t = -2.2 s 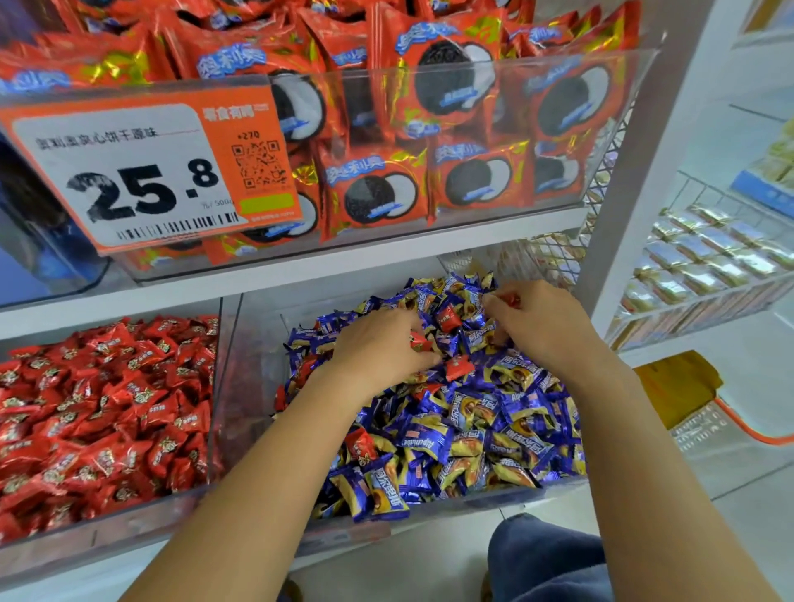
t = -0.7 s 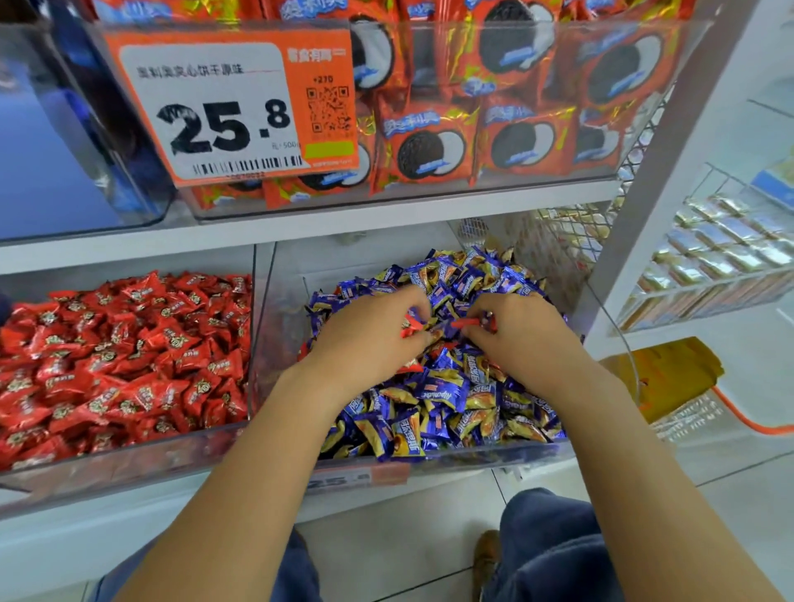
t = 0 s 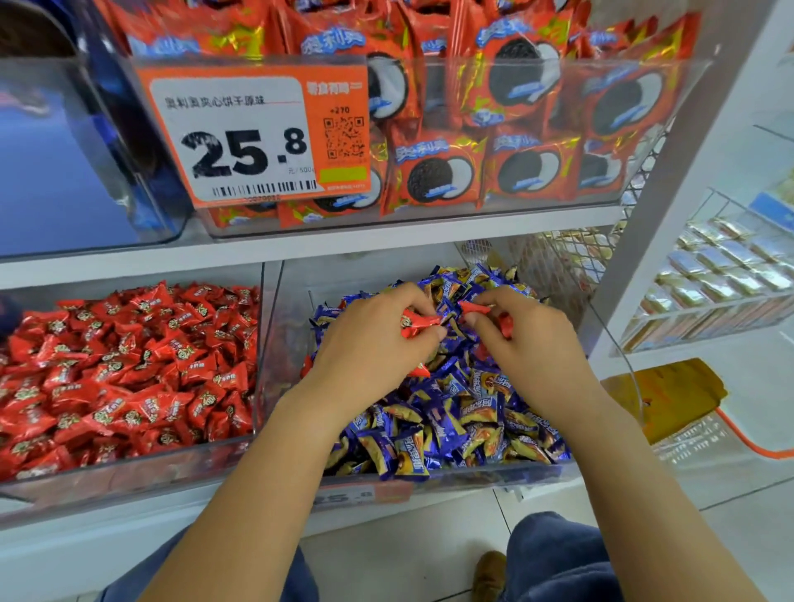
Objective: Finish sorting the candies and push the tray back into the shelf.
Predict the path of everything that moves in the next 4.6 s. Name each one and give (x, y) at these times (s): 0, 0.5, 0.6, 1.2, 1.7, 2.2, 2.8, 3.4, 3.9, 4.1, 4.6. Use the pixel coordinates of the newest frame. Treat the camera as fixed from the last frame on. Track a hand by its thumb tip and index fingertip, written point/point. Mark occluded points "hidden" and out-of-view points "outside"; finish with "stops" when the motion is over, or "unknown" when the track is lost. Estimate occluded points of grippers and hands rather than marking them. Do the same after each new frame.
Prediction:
bunch of red wrapped candies: (418, 323) (194, 328) (168, 343) hidden hidden hidden hidden hidden hidden hidden hidden
bunch of red wrapped candies: (489, 315) (307, 336) (246, 345) hidden hidden hidden hidden hidden hidden hidden hidden
bunch of red wrapped candies: hidden hidden hidden hidden hidden hidden hidden hidden (425, 343) (407, 318) hidden
bunch of red wrapped candies: hidden hidden hidden hidden hidden hidden hidden (513, 348) (509, 345) (493, 354) (449, 379)
left hand: (447, 321)/(437, 314) (248, 321)/(235, 321) (219, 329)/(210, 337) (66, 275)/(119, 297) (268, 317)/(299, 297) (367, 337)/(347, 338) (507, 300)/(501, 291) (369, 320)/(402, 314) (428, 353)/(438, 339) (409, 328)/(405, 311) (379, 322)/(397, 325)
right hand: (468, 309)/(467, 298) (281, 337)/(271, 321) (218, 346)/(209, 331) (146, 356)/(148, 316) (460, 318)/(450, 305) (479, 352)/(477, 325) (511, 345)/(502, 333) (532, 330)/(507, 294) (506, 342)/(488, 334) (502, 323)/(500, 317) (461, 370)/(431, 350)

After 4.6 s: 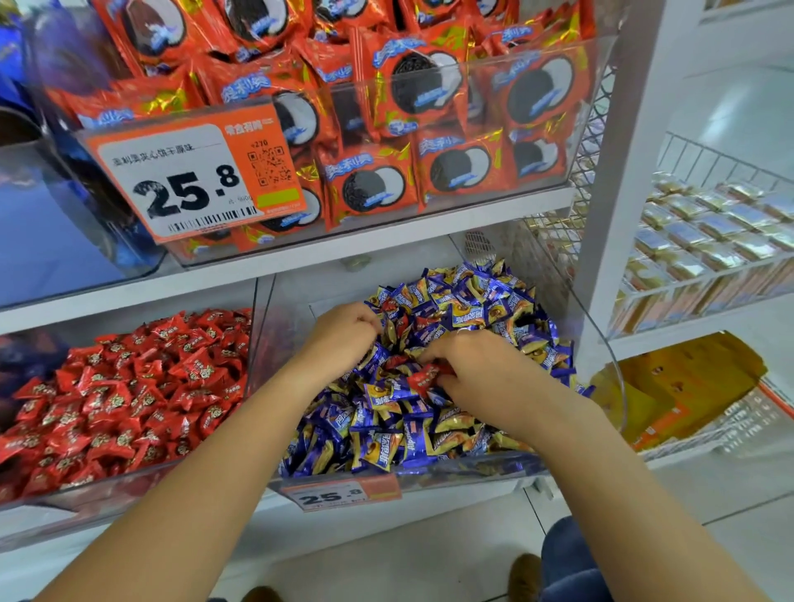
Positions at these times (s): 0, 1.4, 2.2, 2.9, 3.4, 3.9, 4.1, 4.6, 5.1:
bunch of red wrapped candies: hidden (405, 317) (414, 316) (377, 352) (306, 328) (318, 325) (318, 327) (291, 324) (151, 379)
bunch of red wrapped candies: (428, 376) (424, 365) (495, 306) (478, 311) (381, 321) (377, 323) (374, 323) (364, 321) (180, 375)
left hand: (367, 328)/(384, 330) (418, 326)/(422, 317) (423, 324)/(421, 316) (389, 356)/(380, 349) (319, 319)/(310, 311) (325, 311)/(315, 309) (324, 315)/(314, 311) (298, 308)/(295, 317) (161, 363)/(156, 377)
right hand: (441, 366)/(413, 350) (416, 367)/(411, 344) (473, 305)/(465, 304) (447, 303)/(434, 302) (377, 323)/(364, 324) (367, 322)/(366, 326) (387, 331)/(382, 332) (366, 306)/(373, 317) (183, 333)/(187, 361)

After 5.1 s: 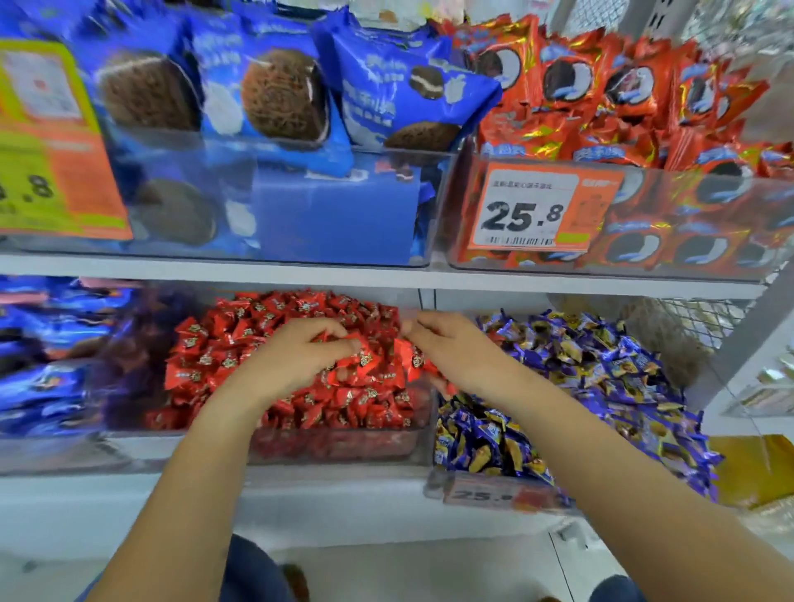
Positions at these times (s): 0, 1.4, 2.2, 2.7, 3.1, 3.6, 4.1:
left hand: (362, 339)/(356, 351) (494, 312)/(466, 325) (573, 320)/(547, 324) (617, 402)/(596, 387) (592, 361)/(587, 331) (582, 338)/(548, 349) (615, 334)/(586, 337)
right hand: (400, 319)/(407, 346) (637, 437)/(622, 359) (556, 418)/(563, 355) (605, 427)/(603, 380) (624, 399)/(616, 356) (582, 442)/(584, 374) (582, 430)/(580, 390)

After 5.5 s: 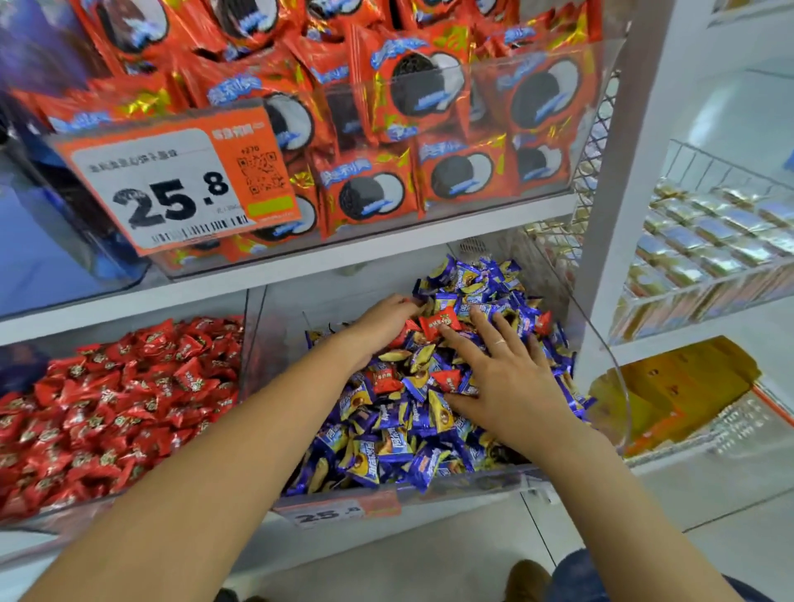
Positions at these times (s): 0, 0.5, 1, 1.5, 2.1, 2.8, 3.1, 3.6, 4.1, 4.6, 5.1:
bunch of red wrapped candies: hidden hidden (399, 368) (347, 332) (356, 371) (395, 347) (339, 335) (351, 377) (438, 312) (419, 326) (324, 354)
bunch of red wrapped candies: hidden hidden (445, 373) (454, 351) (480, 388) (499, 359) (477, 400) (453, 395) (578, 317) (528, 316) (476, 315)
left hand: (421, 304)/(425, 303) (442, 389)/(442, 334) (386, 365)/(411, 339) (366, 328)/(382, 316) (365, 367)/(366, 355) (414, 358)/(404, 338) (360, 342)/(358, 341) (345, 387)/(352, 372) (455, 309)/(461, 298) (436, 317)/(428, 314) (337, 336)/(338, 340)
right hand: (437, 389)/(443, 314) (452, 406)/(449, 321) (463, 354)/(436, 327) (442, 358)/(444, 340) (441, 407)/(446, 386) (465, 356)/(469, 341) (458, 401)/(444, 379) (458, 382)/(429, 365) (549, 308)/(557, 321) (522, 321)/(522, 322) (452, 292)/(461, 303)

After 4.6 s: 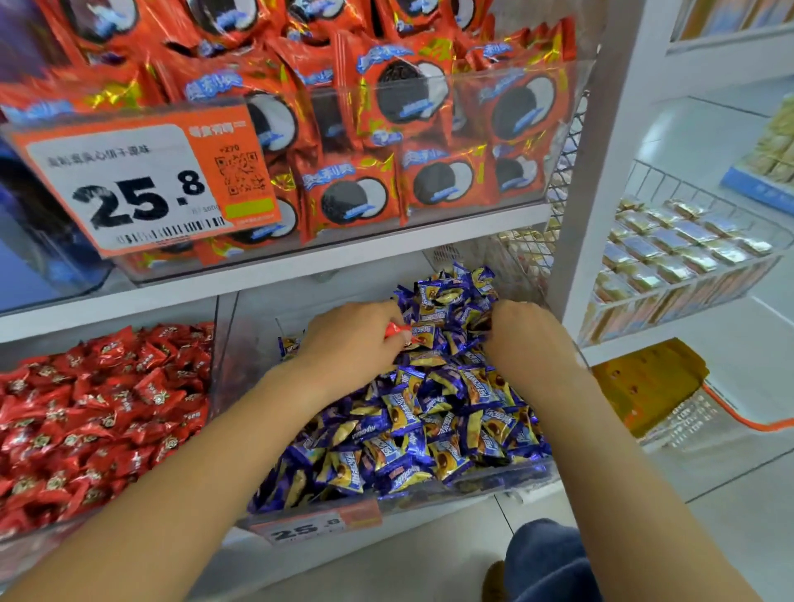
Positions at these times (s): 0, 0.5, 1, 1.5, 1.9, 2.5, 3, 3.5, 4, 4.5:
bunch of red wrapped candies: (398, 331) (302, 361) (31, 409) hidden hidden hidden hidden hidden hidden hidden
bunch of red wrapped candies: (505, 321) (456, 320) (164, 394) hidden hidden hidden hidden hidden hidden hidden
red wrapped candy: hidden hidden hidden hidden hidden hidden hidden hidden (354, 350) (349, 386)
left hand: (415, 323)/(406, 319) (315, 343)/(316, 347) (79, 384)/(73, 395) (59, 391)/(72, 358) (189, 402)/(182, 353) (163, 381)/(158, 350) (282, 388)/(296, 374) (385, 403)/(392, 343) (340, 353)/(334, 343) (360, 384)/(367, 364)
right hand: (497, 326)/(497, 326) (432, 297)/(441, 308) (169, 369)/(170, 389) (113, 403)/(138, 361) (187, 402)/(176, 328) (167, 413)/(160, 355) (414, 371)/(410, 356) (438, 368)/(432, 355) (389, 409)/(383, 387) (432, 370)/(434, 350)

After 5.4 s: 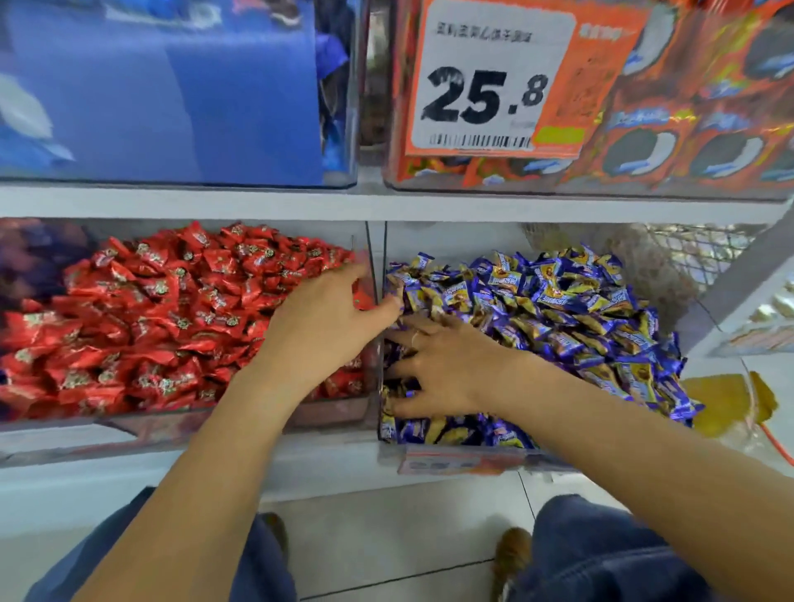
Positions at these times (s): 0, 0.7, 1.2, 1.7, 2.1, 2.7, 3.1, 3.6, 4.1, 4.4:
red wrapped candy: (363, 299) (369, 302) (369, 302) (373, 301) (374, 302) (383, 304) (381, 304) (375, 303) (401, 309) hidden
red wrapped candy: hidden hidden hidden hidden hidden hidden (493, 367) (470, 363) (518, 337) (537, 325)
left hand: (403, 293)/(370, 254) (400, 291)/(368, 250) (395, 292)/(371, 250) (398, 290)/(371, 247) (398, 289)/(371, 244) (397, 291)/(368, 255) (396, 293)/(368, 248) (402, 287)/(373, 251) (431, 294)/(440, 282) (424, 327)/(443, 326)
right hand: (385, 401)/(385, 369) (452, 328)/(442, 314) (451, 379)/(421, 345) (503, 336)/(501, 326) (440, 376)/(452, 376) (436, 374)/(439, 320) (504, 382)/(464, 351) (496, 376)/(430, 341) (506, 341)/(491, 335) (535, 324)/(518, 319)

